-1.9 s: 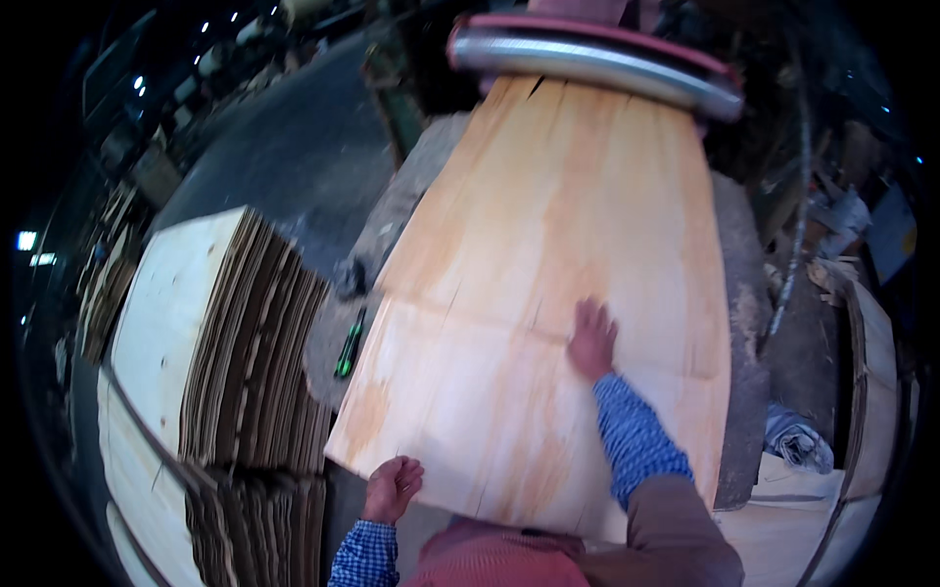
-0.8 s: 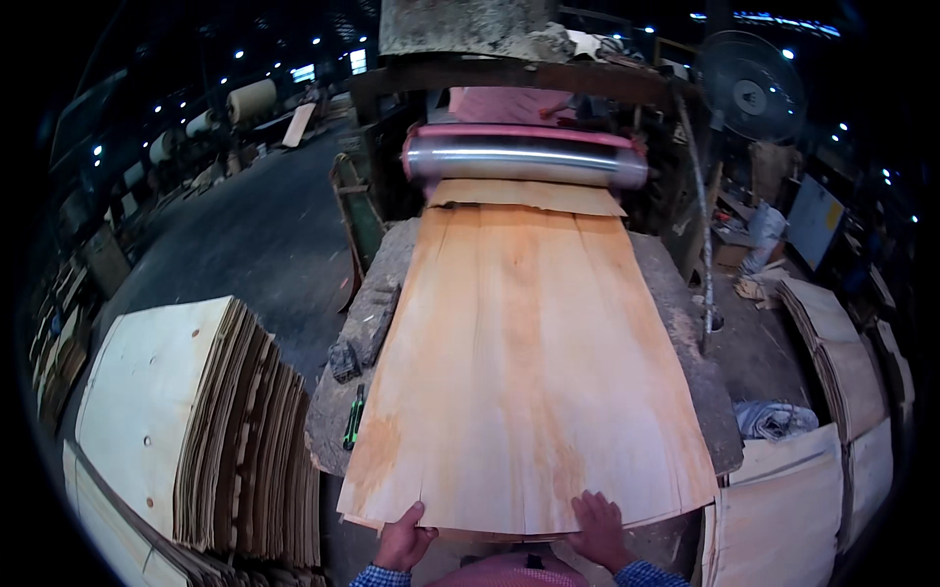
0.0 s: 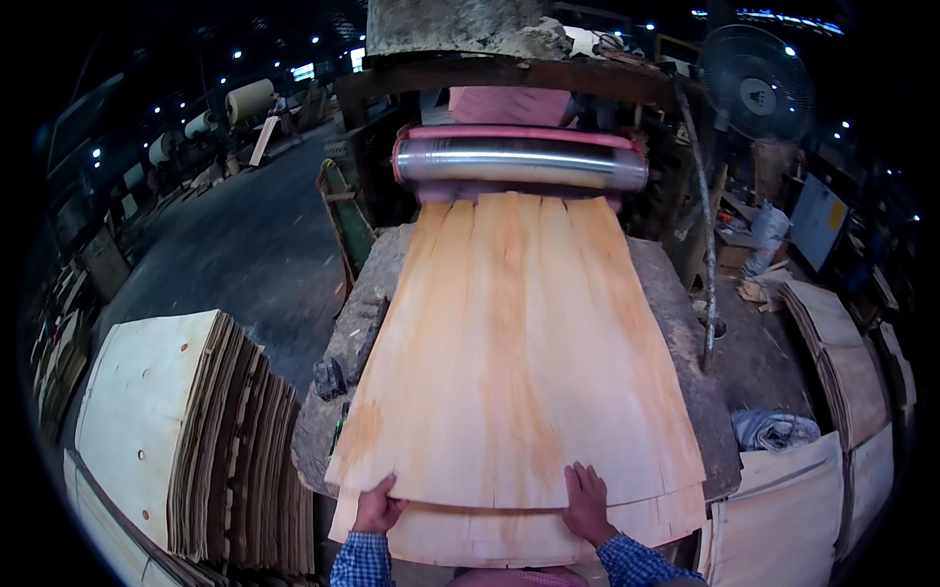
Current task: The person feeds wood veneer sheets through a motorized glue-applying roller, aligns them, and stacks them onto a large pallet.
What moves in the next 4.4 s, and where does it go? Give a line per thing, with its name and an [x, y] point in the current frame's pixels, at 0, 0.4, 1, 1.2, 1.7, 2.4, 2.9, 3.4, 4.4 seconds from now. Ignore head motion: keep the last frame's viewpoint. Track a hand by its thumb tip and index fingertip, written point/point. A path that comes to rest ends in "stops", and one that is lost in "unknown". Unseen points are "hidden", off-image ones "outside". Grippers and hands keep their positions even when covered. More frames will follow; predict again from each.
pale orange-streaked veneer sheet: [514, 323] [508, 330] [507, 306] [500, 309] [522, 257] [522, 257] hidden hidden hidden
pale veneer sheet with split ends: [507, 536] [507, 536] [507, 536] [507, 536] [498, 418] [503, 388] [512, 369] [521, 309] [520, 237]
smooth cream veneer sheet: hidden hidden hidden hidden hidden [499, 548] [504, 530] [509, 513] [517, 406]
left hand: [390, 477]/[391, 466] [374, 489]/[375, 488] [400, 485]/[408, 483] [409, 551]/[418, 549] [405, 530]/[416, 531] [423, 499]/[430, 501] [418, 522]/[430, 515] [435, 543]/[445, 540] [439, 529]/[453, 524]
right hand: [568, 508]/[571, 470] [588, 509]/[586, 470] [560, 423]/[560, 390] [552, 390]/[564, 360] [554, 484]/[565, 455] [556, 527]/[561, 488] [570, 561]/[568, 524] [550, 465]/[548, 431] [550, 561]/[565, 527]

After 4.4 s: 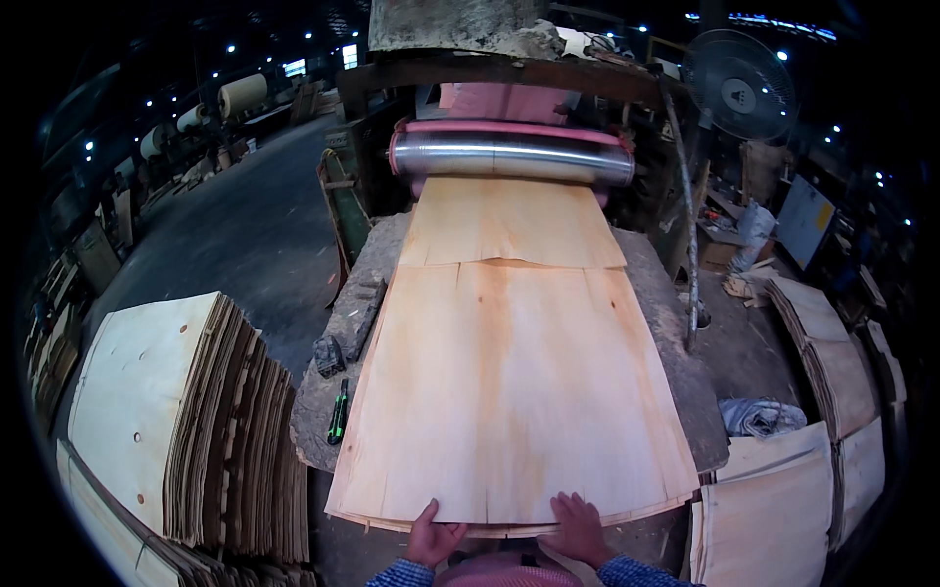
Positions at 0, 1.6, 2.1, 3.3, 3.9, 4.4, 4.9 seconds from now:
smooth cream veneer sheet: [510, 374] [510, 271] [513, 230] hidden hidden hidden hidden
orange veneer sheet with small knots: hidden [501, 438] [505, 382] [514, 349] [515, 344] [523, 348] [480, 331]
left hand: [436, 502]/[448, 498] [408, 547]/[419, 550] [406, 536]/[420, 541] [394, 519]/[415, 517] [392, 526]/[410, 522] [458, 499]/[471, 497] [353, 554]/[369, 550]
right hand: [545, 534]/[558, 499] [545, 383]/[546, 356] [544, 494]/[553, 467] [672, 480]/[688, 480] [663, 494]/[664, 496] [699, 439]/[707, 432] [499, 419]/[493, 405]

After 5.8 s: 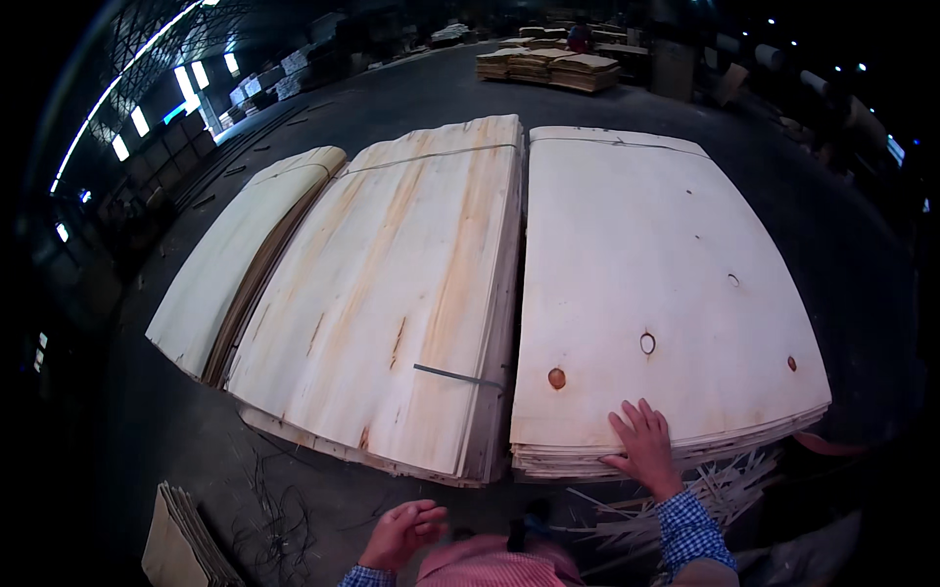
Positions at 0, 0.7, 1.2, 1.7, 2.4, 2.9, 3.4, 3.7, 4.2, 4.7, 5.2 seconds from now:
whitish veneer sheet: [235, 249] [235, 249] [235, 249] [235, 249] [235, 249] [235, 249] [235, 249] [235, 249] [232, 296] [235, 291] [241, 285]
gray-green binding strap: [455, 376] [455, 376] [455, 376] [235, 391] [170, 517] [240, 503] [155, 493] [153, 479] hidden hidden hidden
left hand: [413, 508]/[431, 505] [371, 440]/[350, 429] [334, 438]/[339, 425] [249, 416]/[257, 425] [157, 546]/[162, 556] [196, 542]/[200, 542] [175, 510]/[181, 515] [175, 510]/[179, 511] [190, 512]/[190, 514] [177, 390]/[186, 394] [159, 360]/[175, 353]
right hand: [607, 459]/[613, 416] [589, 445]/[593, 400] [452, 386]/[452, 358] [457, 352]/[467, 332] [238, 450]/[244, 457] [214, 518]/[231, 526] [162, 483]/[173, 494] [211, 390]/[218, 389] [218, 369]/[227, 367] [217, 356]/[224, 360] [206, 336]/[216, 340]

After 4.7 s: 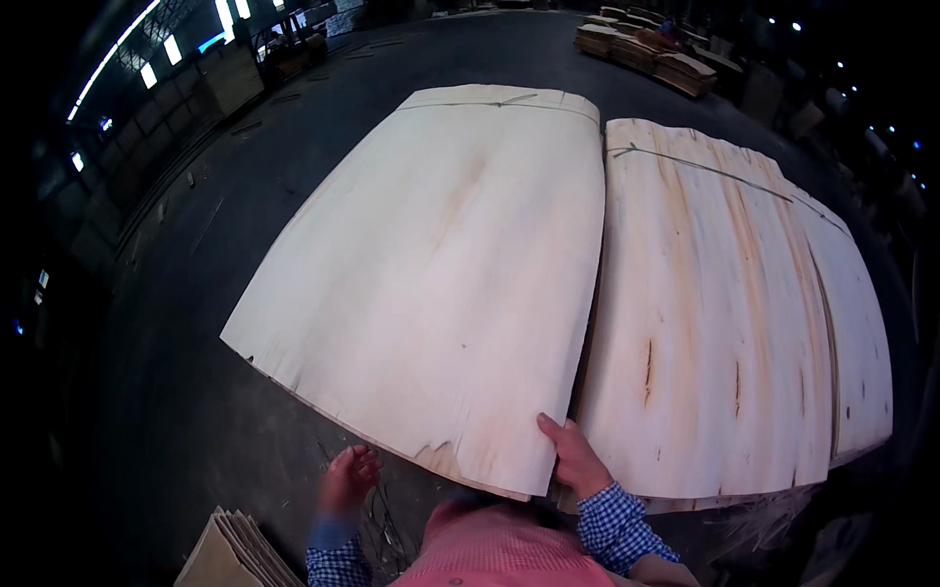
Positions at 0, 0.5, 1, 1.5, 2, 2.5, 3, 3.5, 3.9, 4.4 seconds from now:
whitish veneer sheet: [441, 264] [447, 254] [459, 239] [438, 288] [414, 403] [419, 375] [434, 349] [448, 359] [422, 367] [606, 409]
left hand: [348, 449]/[364, 451] [296, 396]/[331, 379] [340, 384]/[360, 376] [316, 449]/[334, 439] [301, 567]/[325, 558] [333, 541]/[350, 545] [248, 433]/[249, 433] [261, 401]/[266, 400] [221, 424]/[224, 415] [308, 513]/[292, 477]
right hand: [540, 417]/[524, 412] [560, 394]/[539, 389] [549, 408]/[546, 399] [532, 486]/[529, 472] outside [554, 550]/[552, 538] [580, 526]/[573, 520] [579, 516]/[579, 509] [549, 571]/[559, 545] outside

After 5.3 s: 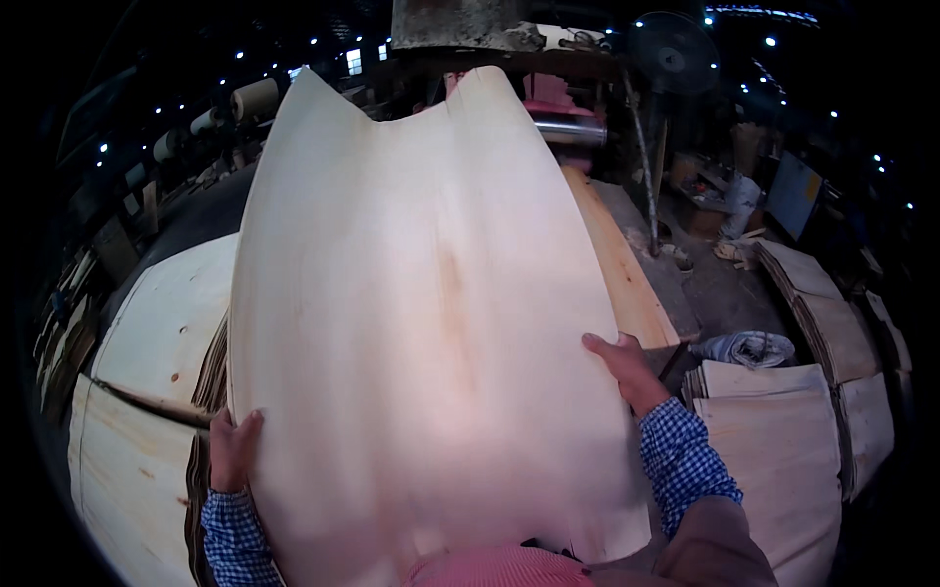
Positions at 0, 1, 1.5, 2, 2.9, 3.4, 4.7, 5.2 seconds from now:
whitish veneer sheet: [419, 323] [496, 243] [468, 268] [500, 257] [523, 230] [524, 237] [509, 227] [510, 226]
left hand: [254, 414]/[252, 416] [375, 303]/[356, 306] [432, 353]/[437, 375] [450, 354]/[453, 383] [453, 357]/[467, 357] [449, 365]/[454, 369] [459, 334]/[471, 339] [451, 340]/[463, 347]
right hand: [586, 338]/[587, 331] [627, 285]/[635, 290] unknown

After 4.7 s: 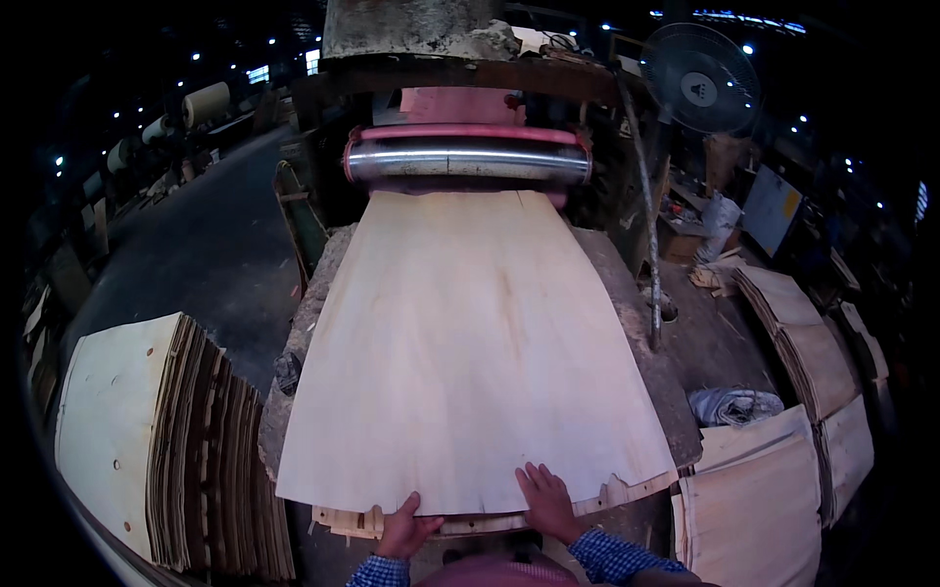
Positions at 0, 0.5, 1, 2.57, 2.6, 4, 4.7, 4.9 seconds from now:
whitish veneer sheet: [467, 338] [468, 330] [462, 273] hidden hidden hidden hidden hidden
veneer sheet with many dark red knots: [470, 524] [470, 524] [464, 456] [461, 352] [464, 353] [456, 229] [456, 229] hidden
veneer sheet with four large knots: hidden hidden hidden hidden hidden [452, 394] [455, 361] [460, 358]
left hand: [412, 493]/[427, 490] [403, 497]/[418, 495] [318, 499]/[323, 506] [371, 534]/[375, 523] [370, 540]/[375, 530] [319, 485]/[316, 489] [310, 472]/[313, 458] [311, 510]/[309, 494]
right hand: [529, 507]/[521, 471] [528, 502]/[517, 468] [496, 381]/[490, 351] [547, 527]/[541, 494] [549, 532]/[542, 498] [534, 464]/[535, 440] [543, 519]/[541, 483] [559, 535]/[548, 499]

